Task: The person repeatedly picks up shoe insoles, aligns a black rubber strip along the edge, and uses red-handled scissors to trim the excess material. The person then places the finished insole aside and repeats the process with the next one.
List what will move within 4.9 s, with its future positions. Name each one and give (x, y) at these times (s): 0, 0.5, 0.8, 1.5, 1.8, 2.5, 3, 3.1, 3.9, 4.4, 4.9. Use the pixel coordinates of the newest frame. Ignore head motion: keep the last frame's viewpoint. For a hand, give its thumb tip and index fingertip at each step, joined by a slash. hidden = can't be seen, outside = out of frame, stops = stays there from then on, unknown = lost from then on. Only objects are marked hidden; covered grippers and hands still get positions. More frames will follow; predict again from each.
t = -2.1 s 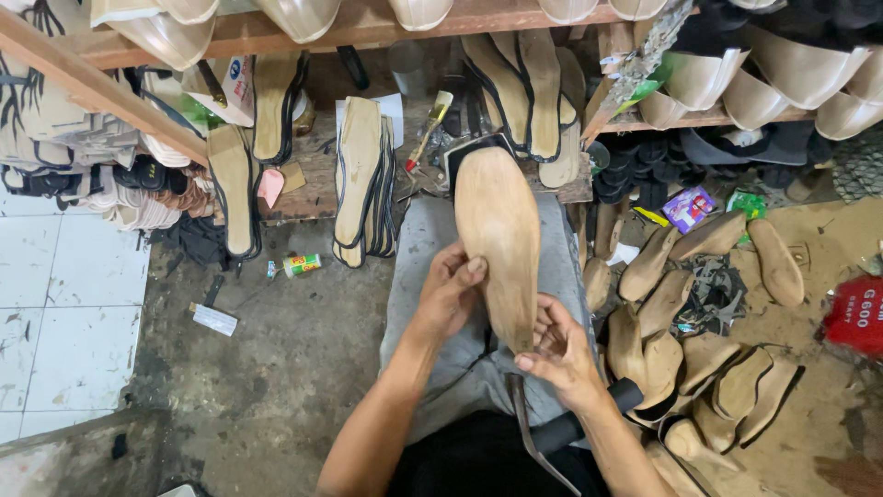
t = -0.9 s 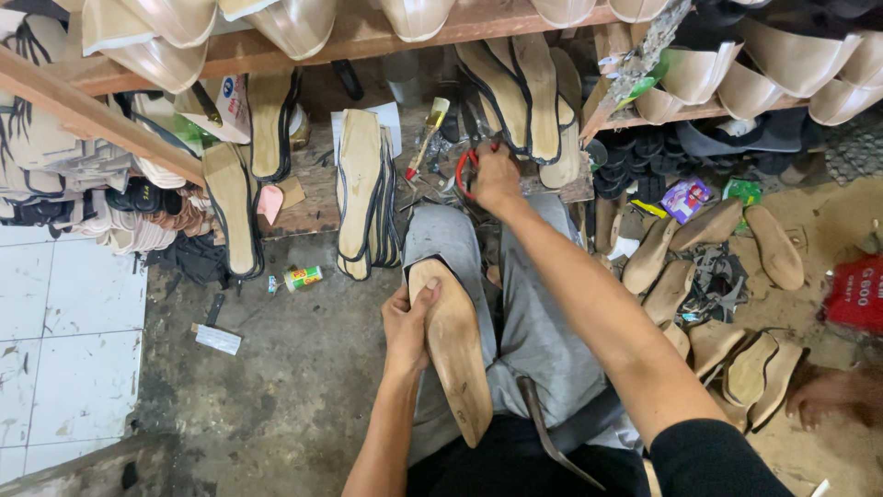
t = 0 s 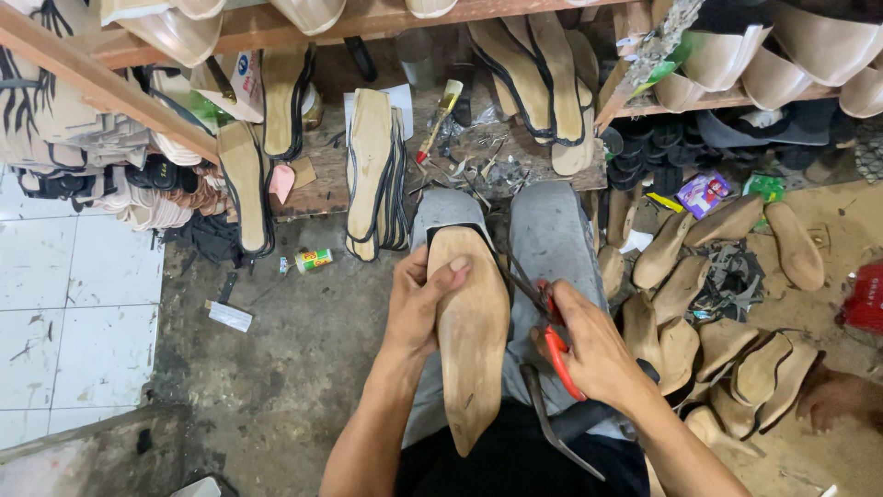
wooden shoe last with insole attached: (469, 331) (481, 345) (482, 345) (447, 355) (453, 363) (454, 292) (565, 330) (550, 307) (395, 206) (403, 207) (402, 211)
red-handled scissors: (546, 324) (545, 325) (551, 322) (571, 324) (566, 322) (589, 342) (684, 263) (654, 256) (547, 320) (544, 316) (536, 236)
left hand: (460, 265)/(464, 252) (479, 281)/(481, 267) (495, 298)/(498, 279) (499, 336)/(503, 311) (504, 343)/(508, 319) (397, 244)/(399, 224) (551, 414)/(555, 342) (549, 394)/(548, 329) (489, 283)/(463, 242) (486, 298)/(465, 255) (466, 284)/(442, 238)
right hand: (537, 336)/(549, 300) (538, 328)/(552, 323) (537, 325)/(560, 318) (568, 342)/(596, 329) (568, 344)/(591, 326) (547, 395)/(550, 343) (620, 304)/(636, 264) (605, 285)/(611, 265) (519, 323)/(550, 322) (526, 313)/(548, 315) (514, 251)/(538, 257)

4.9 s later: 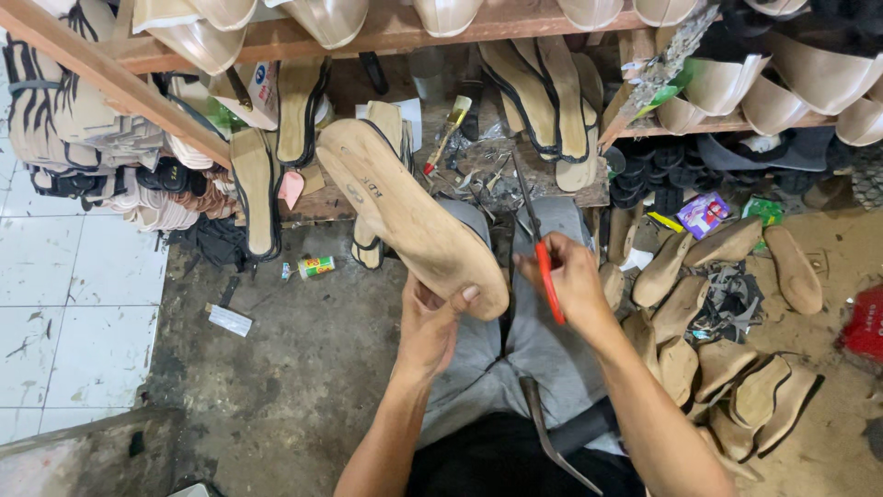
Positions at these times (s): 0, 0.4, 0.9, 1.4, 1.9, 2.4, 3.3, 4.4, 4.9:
wooden shoe last with insole attached: (411, 218) (412, 245) (460, 227) (710, 302) (758, 352) (727, 332) (715, 333) stops
red-handled scissors: (539, 248) (487, 155) (498, 158) stops
wooden shoe last: hidden hidden hidden (596, 242) (596, 242) (596, 242) (596, 242) (663, 317) (545, 301)
left hand: (471, 292)/(449, 246) (461, 300)/(439, 263) (506, 294)/(490, 260) (514, 272)/(515, 241) (460, 272)/(459, 243) (464, 274)/(466, 249) (462, 268)/(463, 247) (597, 329)/(585, 264) (464, 285)/(469, 273)
right hand: (518, 263)/(541, 269) (485, 177)/(490, 162) (532, 284)/(509, 269) (718, 358)/(699, 357) (765, 353)/(754, 362) (694, 349)/(731, 357) (603, 251)/(597, 251) (659, 301)/(653, 277) unknown

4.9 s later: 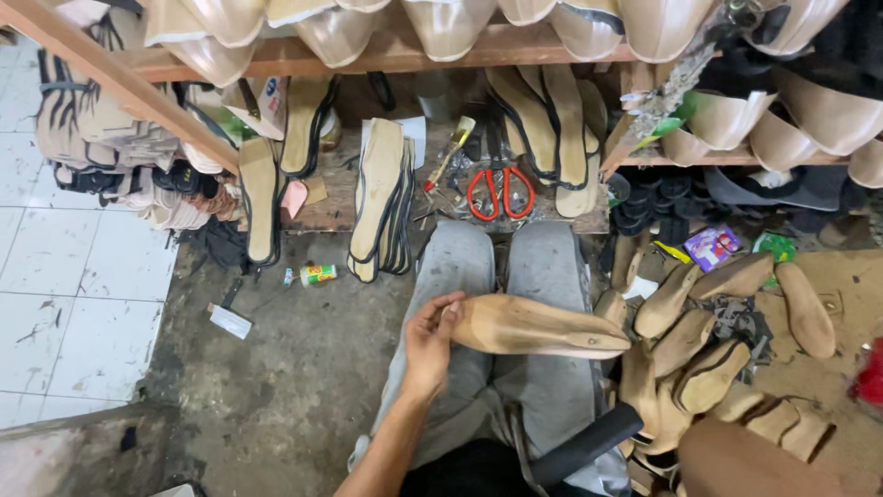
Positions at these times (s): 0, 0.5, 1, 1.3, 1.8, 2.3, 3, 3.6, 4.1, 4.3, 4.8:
wooden shoe last: (535, 327) (515, 288) (515, 288) (497, 290) (494, 291) (514, 290) (514, 290) (514, 290) (514, 290) (514, 290) (530, 256)
black and tan insole: hidden hidden hidden hidden hidden hidden hidden (573, 109) (556, 120) (502, 196) (418, 292)
stack of black-edged tan insoles: (542, 121) (542, 121) (542, 121) (542, 121) (542, 121) (542, 121) (513, 122) (522, 120) (532, 120) stops
left hand: (454, 305)/(460, 293) (434, 275)/(440, 264) (425, 264)/(431, 250) (386, 220)/(384, 196) (391, 211)/(364, 180) (433, 255)/(427, 232) (486, 207)/(474, 178) (534, 125)/(485, 102) (524, 144)/(523, 124) (492, 194)/(464, 158) (376, 277)/(428, 249)

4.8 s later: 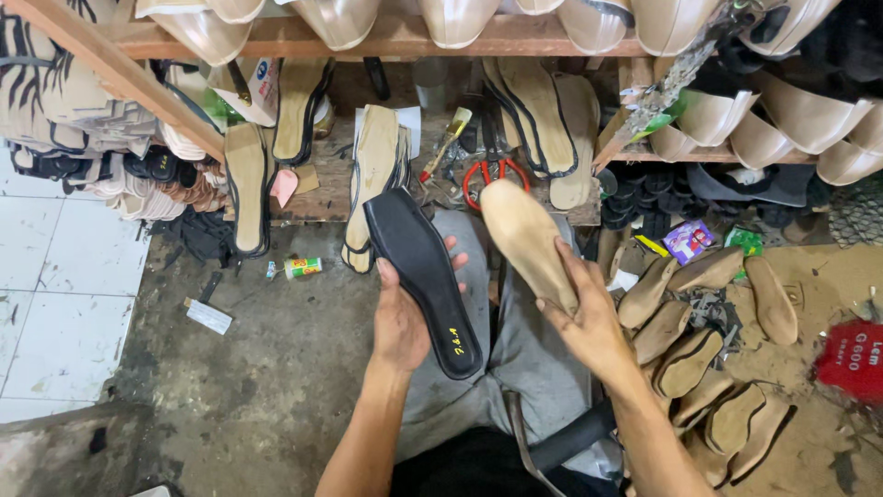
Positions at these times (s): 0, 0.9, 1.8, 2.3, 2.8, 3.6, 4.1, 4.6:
wooden shoe last: (531, 246) (464, 261) (463, 240) (486, 282) (511, 272) (519, 273) (513, 275) (510, 270)
black and tan insole: (424, 280) hidden hidden (461, 190) (478, 228) (519, 256) (512, 260) (509, 259)
left hand: (382, 265)/(432, 238) (418, 210)/(480, 210) (414, 194)/(477, 190) (427, 240)/(494, 210) (530, 280)/(505, 220) (510, 229)/(524, 214) (506, 261)/(501, 257) (506, 261)/(502, 257)
right hand: (542, 305)/(561, 240) (509, 347)/(514, 288) (501, 335)/(512, 286) (521, 384)/(504, 326) (537, 366)/(513, 319) (538, 310)/(501, 258) (513, 198)/(506, 188) (473, 159)/(466, 158)

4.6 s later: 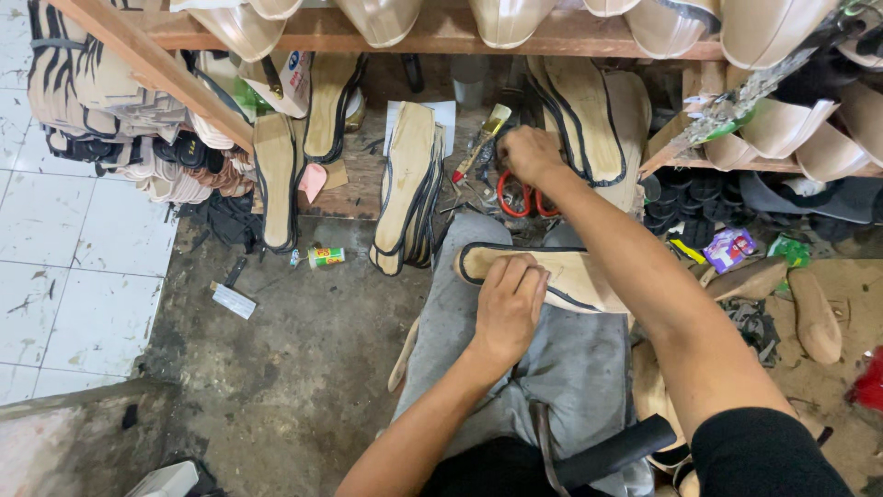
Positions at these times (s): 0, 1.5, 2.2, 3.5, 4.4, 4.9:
wooden shoe last: (549, 287) (556, 289) (557, 294) (558, 293) (582, 291) (561, 294)
black and tan insole: (549, 276) (558, 275) (555, 279) (554, 277) (592, 267) (540, 180)
black-handled hammer: (604, 453) (604, 453) (642, 341) (618, 317) (601, 485) (601, 485)
left hand: (546, 277)/(541, 273) (545, 281)/(545, 271) (548, 282)/(549, 270) (558, 286)/(544, 243) (559, 320)/(575, 257) (550, 325)/(567, 259)
right hand: (509, 158)/(501, 157) (566, 345)/(573, 319) (609, 369)/(628, 332) (586, 341)/(604, 312) (649, 398)/(639, 397) (570, 430)/(568, 345)

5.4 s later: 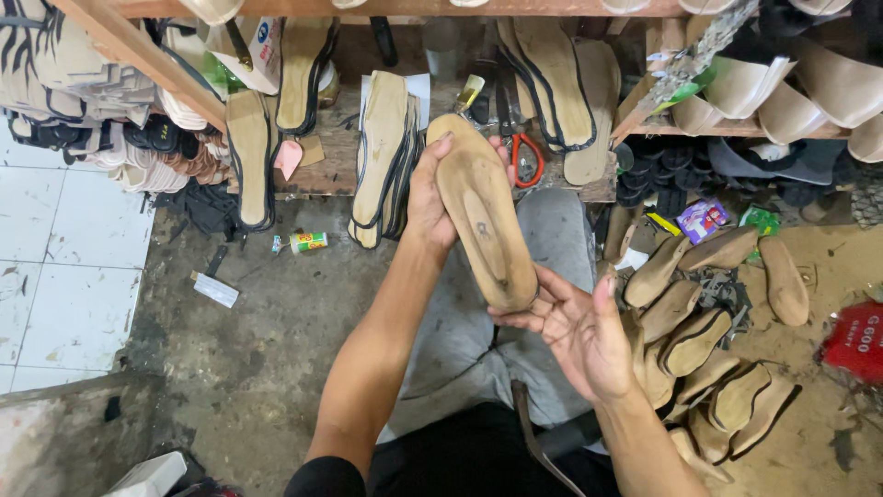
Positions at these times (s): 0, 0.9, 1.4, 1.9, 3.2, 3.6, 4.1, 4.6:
red-handled scissors: (513, 142) (503, 143) (504, 147) (587, 289) (596, 311) (605, 307) (605, 302) (601, 336)
wooden shoe last: (486, 218) (482, 330) (488, 346) (488, 325) (499, 322) (475, 319) (471, 332) (495, 284)
black and tan insole: (448, 127) (478, 237) (492, 265) (492, 227) (524, 240) (512, 250) (502, 266) hidden
left hand: (447, 136)/(494, 137) (478, 280)/(516, 279) (489, 314)/(510, 281) (491, 260)/(494, 255) (539, 288)/(545, 266) (533, 301)/(541, 277) (532, 313)/(538, 291) (484, 221)/(481, 200)
right hand: (612, 278)/(517, 265) (508, 180)/(512, 153) (506, 166)/(512, 137) (552, 310)/(560, 313) (561, 312)/(588, 293) (575, 321)/(604, 312) (589, 322)/(611, 307) (544, 399)/(553, 339)

